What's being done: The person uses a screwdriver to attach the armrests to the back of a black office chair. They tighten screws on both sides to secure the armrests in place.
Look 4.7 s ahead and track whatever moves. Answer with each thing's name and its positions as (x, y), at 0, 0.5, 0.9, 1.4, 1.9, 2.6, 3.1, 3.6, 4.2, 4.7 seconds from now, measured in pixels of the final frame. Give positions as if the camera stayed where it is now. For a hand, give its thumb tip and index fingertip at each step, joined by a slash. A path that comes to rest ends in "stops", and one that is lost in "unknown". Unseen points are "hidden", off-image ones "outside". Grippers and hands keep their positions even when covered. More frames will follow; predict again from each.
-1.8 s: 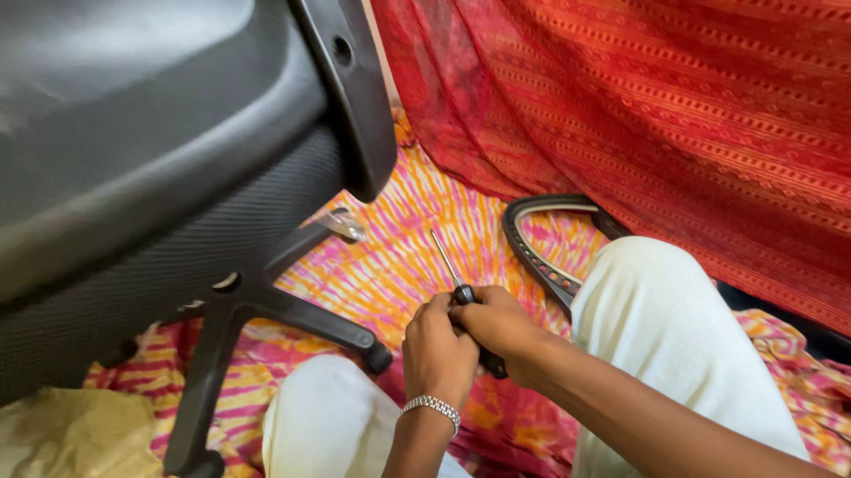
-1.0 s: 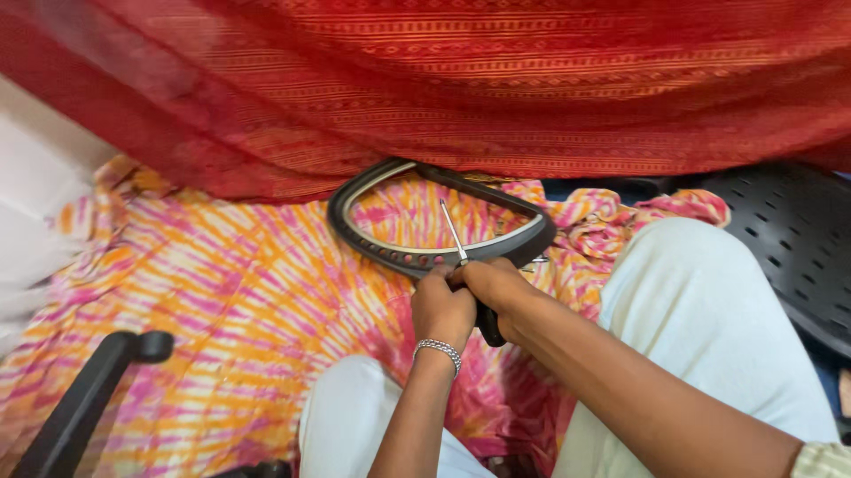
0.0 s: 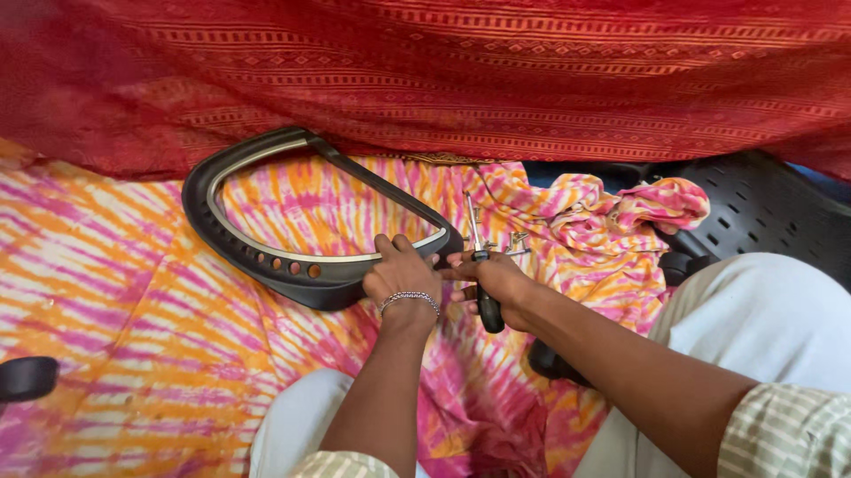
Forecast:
black-handled screwdriver: (483, 268) (511, 249) (506, 252) (501, 257) (510, 257) (480, 222) outside hidden hidden hidden
black loop armrest with silver trim: (316, 220) outside stops
left hand: (437, 262)/(398, 251) (487, 261)/(471, 241) (475, 245)/(466, 237) (474, 248)/(468, 242) (481, 242)/(467, 233) (423, 232)/(425, 226) unknown
right hand: (461, 268)/(456, 265) (494, 245)/(491, 243) (488, 249)/(477, 244) (491, 257)/(486, 255) (496, 256)/(489, 254) (445, 228)/(434, 225) unknown

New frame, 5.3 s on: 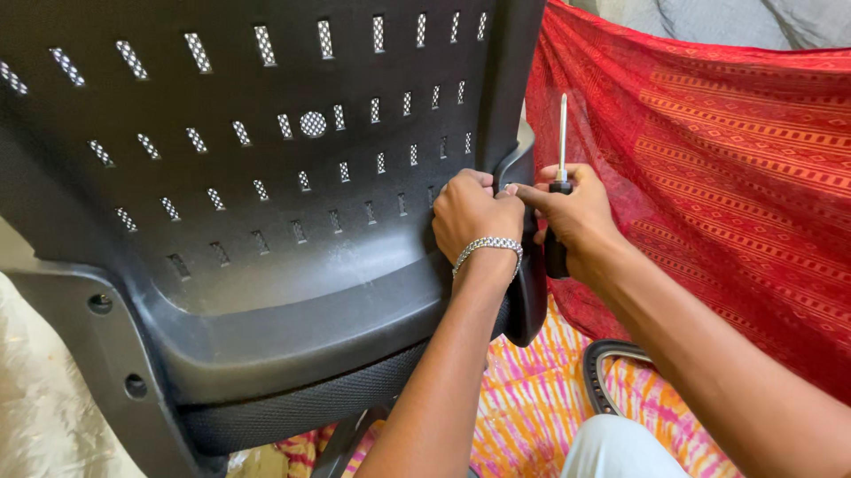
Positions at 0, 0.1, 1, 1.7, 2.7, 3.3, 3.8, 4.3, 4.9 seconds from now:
black-handled screwdriver: (560, 193) (561, 197) (588, 245) (596, 245) (606, 228) (607, 218) (599, 234) (615, 218) (609, 207)
left hand: (507, 189)/(487, 183) (508, 188)/(488, 184) (530, 200)/(539, 119) (518, 206)/(536, 133) (522, 185)/(536, 143) (513, 185)/(526, 147) (521, 171)/(532, 139) (555, 120)/(529, 155) (526, 199)/(530, 152)
right hand: (514, 189)/(545, 173) (514, 193)/(524, 183) (592, 265)/(596, 230) (603, 255)/(604, 232) (600, 261)/(603, 208) (631, 244)/(657, 203) (596, 262)/(655, 253) (653, 210)/(657, 246) (645, 237)/(677, 204)

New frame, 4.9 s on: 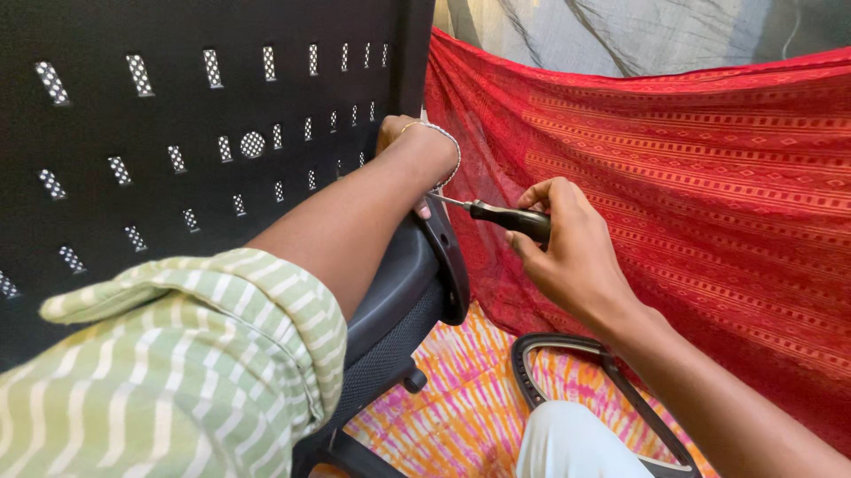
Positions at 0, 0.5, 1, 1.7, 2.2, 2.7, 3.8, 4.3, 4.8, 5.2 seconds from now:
black-handled screwdriver: (484, 211) (492, 218) (481, 223) (484, 225) (479, 221) (474, 224) (479, 223) (474, 210) (473, 225) (473, 217)
left hand: (417, 211)/(417, 167) (417, 207)/(410, 160) (417, 181)/(415, 138) (418, 197)/(410, 184) (440, 135)/(451, 120) (409, 192)/(414, 166) (410, 196)/(413, 162) (405, 190)/(410, 155) stops
right hand: (515, 234)/(535, 203) (507, 238)/(549, 219) (515, 208)/(517, 250) (501, 215)/(490, 230) (495, 230)/(492, 235) (481, 233)/(485, 211) (487, 236)/(483, 215) (499, 237)/(472, 207) (483, 253)/(474, 221) (484, 246)/(474, 214)

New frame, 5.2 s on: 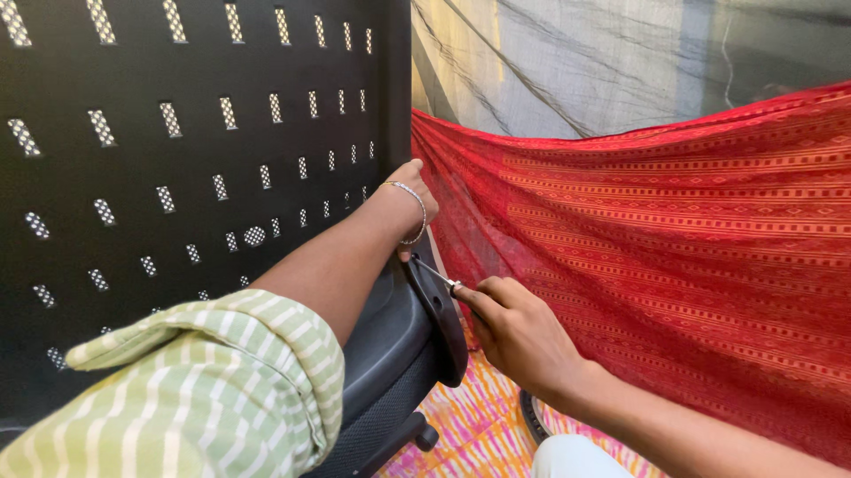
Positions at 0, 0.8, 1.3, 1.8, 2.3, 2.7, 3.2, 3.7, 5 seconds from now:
left hand: (395, 264)/(401, 231) (395, 264)/(401, 235) (397, 272)/(406, 239) (398, 274)/(403, 240) (398, 269)/(405, 246) stops
right hand: (471, 316)/(458, 286) (472, 303)/(475, 306) (487, 303)/(491, 287) (484, 305)/(490, 294) (468, 303)/(476, 299) (486, 312)/(495, 295) (465, 307)/(468, 313) (473, 297)/(479, 296) (479, 305)/(485, 287)

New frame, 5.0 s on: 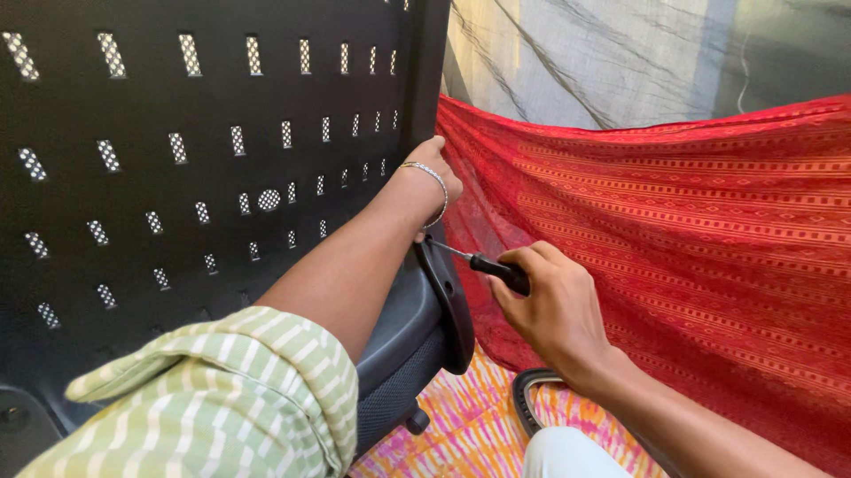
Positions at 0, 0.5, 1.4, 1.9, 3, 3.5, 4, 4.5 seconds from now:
left hand: (406, 241)/(424, 208) (407, 242)/(425, 210) (411, 232)/(425, 208) (413, 235)/(429, 207) (412, 234)/(429, 205) (410, 231)/(428, 203) (428, 208)/(430, 198) (434, 210)/(435, 201)
right hand: (495, 278)/(503, 260) (496, 282)/(512, 245) (474, 287)/(496, 268) (482, 259)/(478, 285) (483, 261)/(486, 276) (483, 278)/(484, 262) (485, 263)/(482, 271) (480, 273)/(484, 262)

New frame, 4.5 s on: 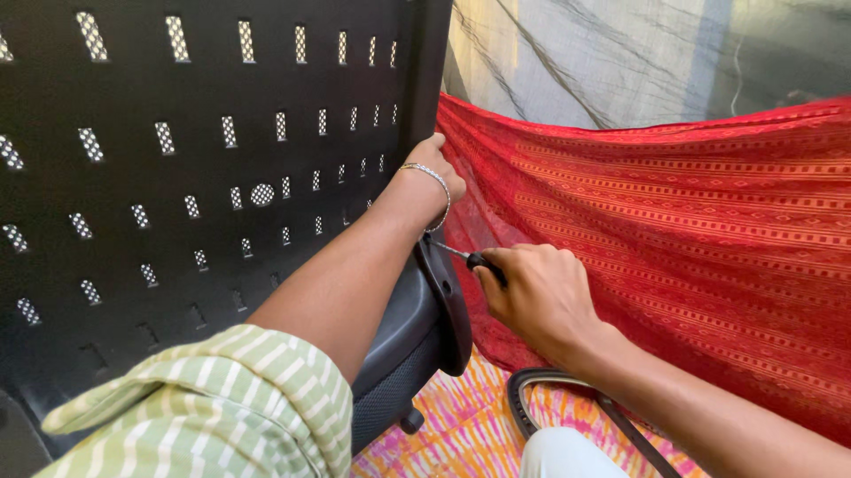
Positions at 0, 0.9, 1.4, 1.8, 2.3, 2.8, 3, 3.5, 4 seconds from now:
black-handled screwdriver: (477, 262) (479, 256) (478, 262) (477, 263) (508, 278) (559, 357) (557, 402) (548, 382) (578, 347)
left hand: (432, 210)/(433, 201) (425, 212)/(431, 201) (433, 209)/(435, 202) (434, 200)/(433, 196) (490, 247)/(485, 230) (534, 306)/(535, 289) (537, 347)/(539, 327) (520, 353)/(542, 366) (548, 311)/(571, 329)
right hand: (480, 272)/(484, 261) (490, 269)/(493, 255) (482, 254)/(495, 283) (488, 256)/(472, 270) (498, 289)/(498, 300) (532, 354)/(535, 373) (529, 407)/(530, 423) (532, 375)/(529, 378) (559, 331)/(553, 345)

